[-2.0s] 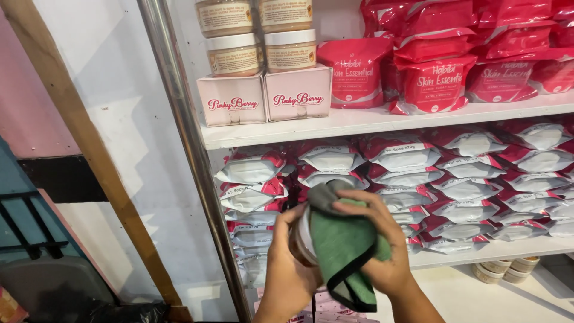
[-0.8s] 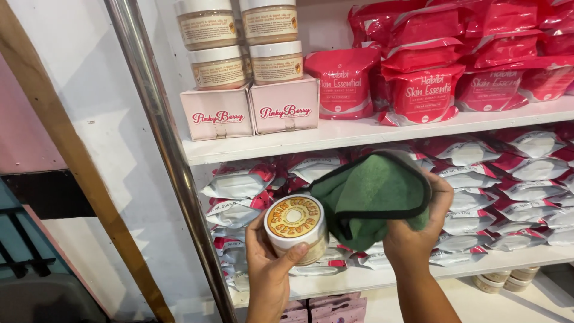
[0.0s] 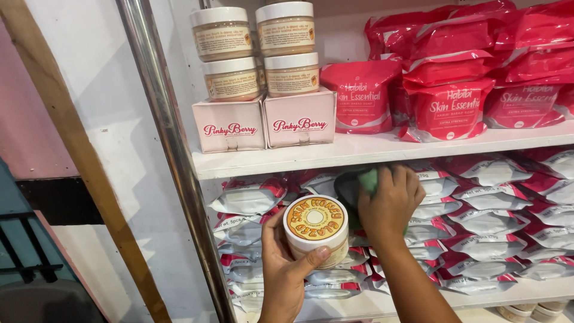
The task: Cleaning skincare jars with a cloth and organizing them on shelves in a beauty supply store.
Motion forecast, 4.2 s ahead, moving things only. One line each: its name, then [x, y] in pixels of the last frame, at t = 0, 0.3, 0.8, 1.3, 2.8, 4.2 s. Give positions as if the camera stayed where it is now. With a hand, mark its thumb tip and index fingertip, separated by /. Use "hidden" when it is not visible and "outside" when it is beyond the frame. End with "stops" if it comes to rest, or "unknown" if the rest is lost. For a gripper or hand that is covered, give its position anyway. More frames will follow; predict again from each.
beige skincare jar with orange and white lid: [317, 230] [320, 230] [323, 236] [320, 239] [290, 256] [240, 243]
green cloth with black trim: [359, 188] [348, 183] [358, 182] [369, 190] [360, 187] [360, 187]
left hand: [327, 248]/[292, 210] [331, 248]/[296, 209] [332, 256]/[297, 214] [329, 259]/[291, 218] [254, 242]/[275, 230] [255, 272]/[196, 214]
right hand: [365, 187]/[379, 170] [355, 165]/[382, 149] [360, 181]/[366, 171] [364, 176]/[365, 161] [317, 270]/[313, 217] [258, 260]/[285, 223]

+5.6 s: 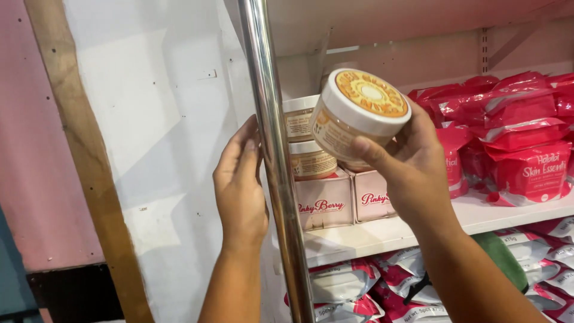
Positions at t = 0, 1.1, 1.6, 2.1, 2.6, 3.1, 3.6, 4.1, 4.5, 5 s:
beige skincare jar with orange and white lid: [360, 117] [290, 72] [287, 89] [288, 101] [291, 96] [289, 104] [297, 92] stops
left hand: [249, 141]/[255, 119] [293, 92]/[271, 52] [287, 98]/[272, 75] [258, 182]/[254, 166] [276, 115]/[277, 116] [264, 107]/[276, 116] [266, 109]/[271, 102] [260, 155]/[258, 133] [274, 200]/[265, 163] [363, 241]/[349, 194]
right hand: [360, 142]/[383, 96] [289, 83]/[300, 67] [292, 101]/[304, 88] [293, 107]/[298, 92] [284, 113]/[297, 101] [284, 115]/[296, 119] [291, 101]/[311, 72] [307, 155]/[326, 113] [318, 202]/[338, 158] [354, 240]/[369, 185]

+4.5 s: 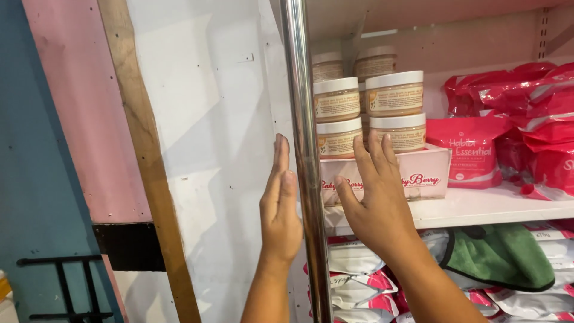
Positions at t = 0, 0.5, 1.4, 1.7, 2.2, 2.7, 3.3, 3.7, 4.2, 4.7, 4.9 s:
green cloth with black trim: [498, 257] [498, 257] [498, 257] [498, 257] [498, 257] [529, 227] outside outside outside outside outside
left hand: [295, 174]/[289, 140] [375, 215]/[365, 172] [405, 253]/[393, 208] [412, 263]/[399, 218] [420, 266]/[416, 242] [463, 272]/[439, 236] outside outside outside outside outside
right hand: [338, 180]/[359, 140] [369, 217]/[387, 166] [423, 257]/[434, 213] [427, 266]/[438, 225] [447, 265]/[488, 234] [515, 272]/[516, 262] outside outside outside outside outside

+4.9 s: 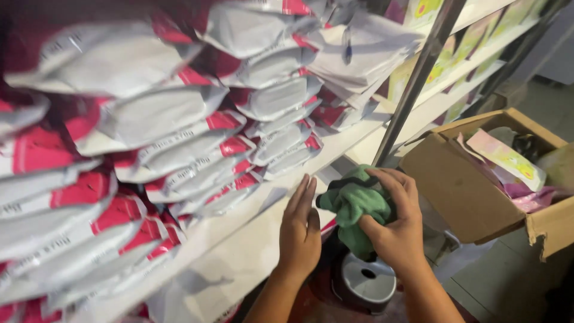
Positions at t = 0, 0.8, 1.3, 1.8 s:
green cloth with black trim: [357, 211] [330, 198] [300, 207] [256, 233]
left hand: [312, 210]/[313, 179] [284, 216]/[287, 188] [277, 213]/[252, 186] [250, 204]/[223, 189]
right hand: [365, 216]/[371, 174] [334, 209]/[333, 175] [306, 216]/[308, 184] [255, 225]/[263, 200]

